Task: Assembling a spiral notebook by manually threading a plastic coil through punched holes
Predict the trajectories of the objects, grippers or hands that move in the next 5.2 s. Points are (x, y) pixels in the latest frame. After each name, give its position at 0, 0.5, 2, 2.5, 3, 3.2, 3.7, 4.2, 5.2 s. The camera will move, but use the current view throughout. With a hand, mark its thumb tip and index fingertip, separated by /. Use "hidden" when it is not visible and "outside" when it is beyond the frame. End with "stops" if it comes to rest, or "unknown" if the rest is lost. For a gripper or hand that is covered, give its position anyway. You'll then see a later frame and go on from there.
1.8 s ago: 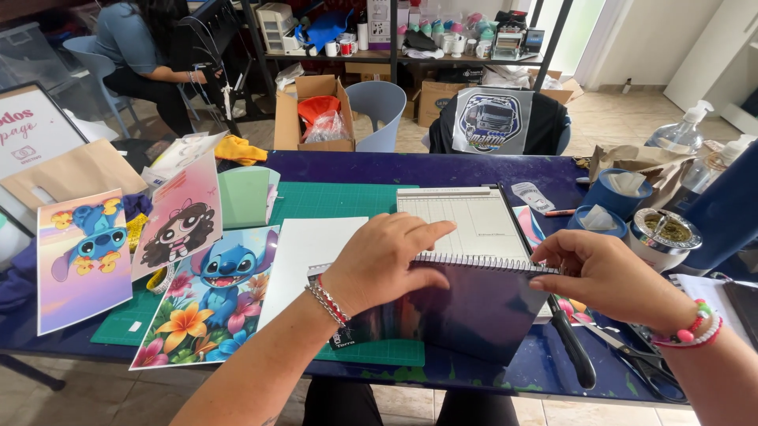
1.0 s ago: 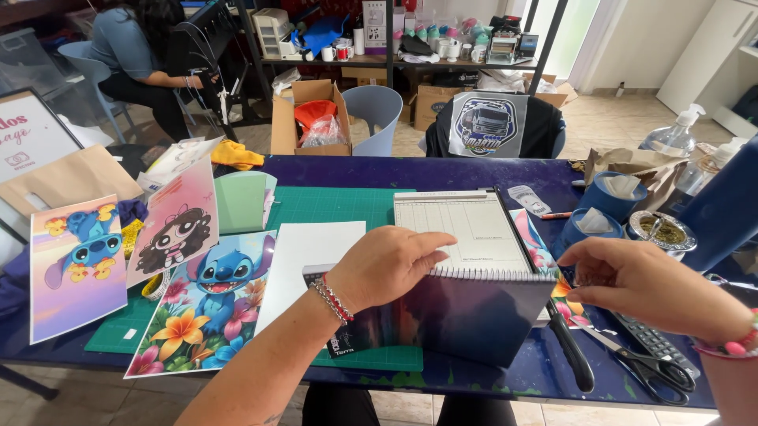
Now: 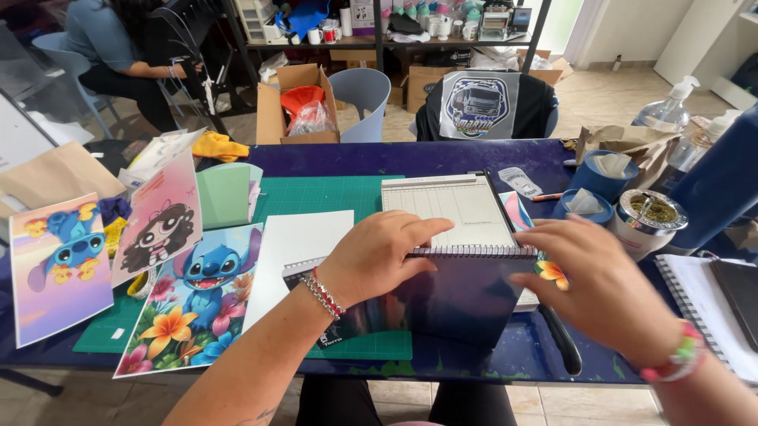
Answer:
notebook with dark glossy cover: (426, 301) (417, 299) (397, 305) (422, 274) (371, 294) (400, 300) (401, 301) (398, 301) (410, 302)
black plastic spiral coil: (456, 251) (435, 254) (444, 250) (479, 217) (449, 236) (428, 248) (411, 255) (433, 253) (464, 260)
left hand: (434, 271)/(448, 228) (402, 270)/(405, 226) (327, 289)/(314, 270) (329, 295)/(322, 274) (324, 297)/(312, 277) (328, 295)/(312, 279) (334, 293)/(322, 278) (333, 292)/(321, 271) (338, 293)/(325, 285)
right hand: (513, 285)/(516, 239) (462, 265)/(462, 259) (411, 260)/(418, 244) (476, 226)/(478, 223) unknown

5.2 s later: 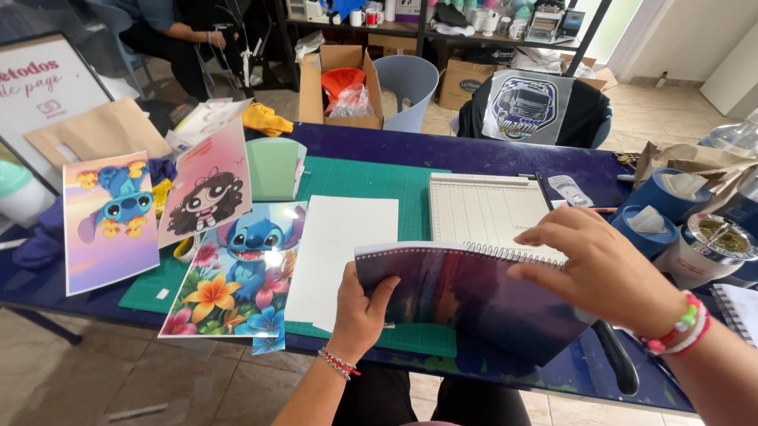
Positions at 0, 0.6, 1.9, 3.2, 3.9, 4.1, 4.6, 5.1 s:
notebook with dark glossy cover: (471, 296) (453, 289) (463, 290) (465, 288) (463, 287) (461, 288) (464, 289) (467, 292)
black plastic spiral coil: (539, 260) (595, 264) (519, 262) (534, 258) (517, 252) (520, 255) (539, 259) (540, 260)
right hand: (517, 266)/(518, 253) (462, 258)/(474, 245) (495, 271)/(500, 265) (508, 272)/(515, 250) (510, 266)/(508, 253) (505, 262)/(514, 259) (519, 270)/(519, 257) (519, 271)/(520, 250)

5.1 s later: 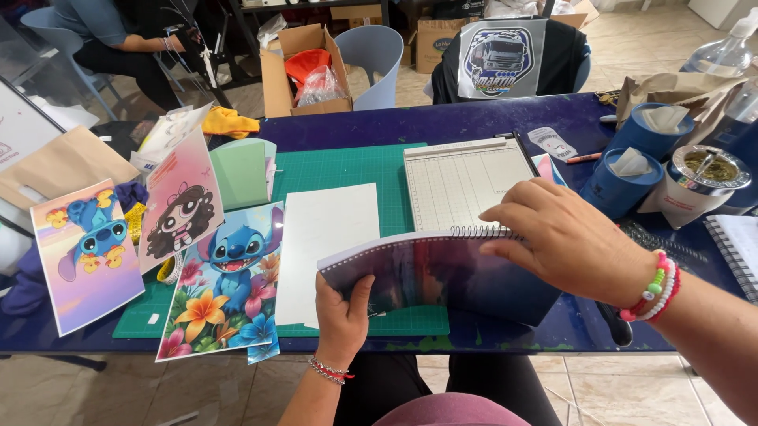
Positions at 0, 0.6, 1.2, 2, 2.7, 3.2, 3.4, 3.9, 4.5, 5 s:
black plastic spiral coil: (507, 233) (495, 236) (534, 236) (526, 234) (541, 238) (548, 241) (541, 239) (552, 241) (529, 239) (530, 241)
right hand: (486, 248)/(486, 225) (506, 242)/(502, 235) (512, 255)/(512, 230) (515, 245)/(519, 238) (521, 255)/(517, 235) (523, 260)/(526, 242) (528, 253)/(519, 238) (536, 259)/(528, 231) (544, 245)/(532, 237) (544, 249)/(533, 236)

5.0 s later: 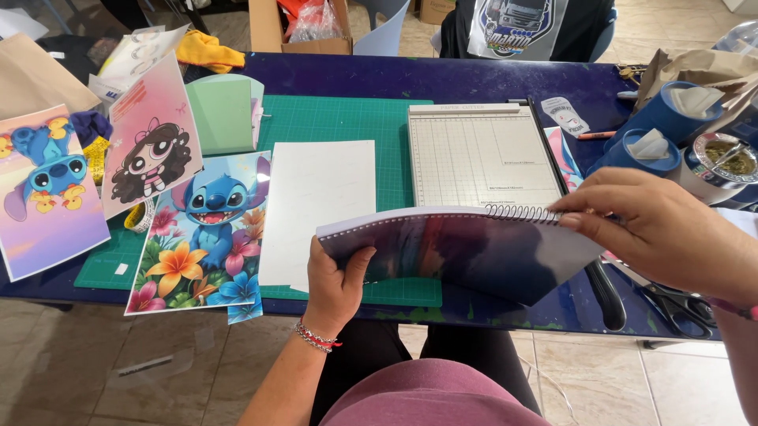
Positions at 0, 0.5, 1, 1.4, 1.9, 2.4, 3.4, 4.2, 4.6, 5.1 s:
black plastic spiral coil: (551, 217) (553, 224) (562, 222) (575, 221) (576, 223) (558, 221) (568, 228) (570, 224) (543, 224) (544, 227)
right hand: (567, 226)/(554, 210) (563, 232)/(556, 220) (568, 232)/(552, 213) (565, 237)/(555, 210) (564, 240)/(559, 210) (572, 233)/(558, 208) (548, 241)/(547, 224) (548, 238)/(547, 208) (551, 238)/(540, 222) (550, 238)/(547, 227)

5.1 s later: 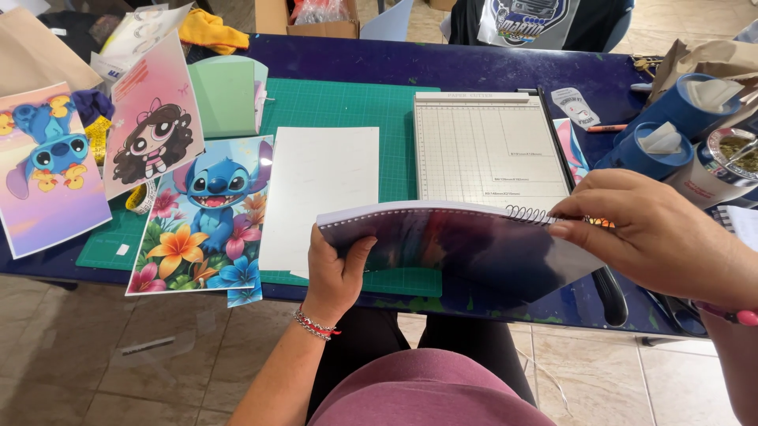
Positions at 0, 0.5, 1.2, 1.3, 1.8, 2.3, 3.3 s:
black plastic spiral coil: (551, 218) (569, 212) (548, 214) (560, 214) (545, 210) (550, 213) (566, 214)
right hand: (557, 229)/(554, 218) (541, 223)/(547, 207) (561, 222)/(555, 214) (559, 229)/(554, 208) (557, 220)/(550, 212) (559, 225)/(556, 217) (575, 227)/(575, 214)

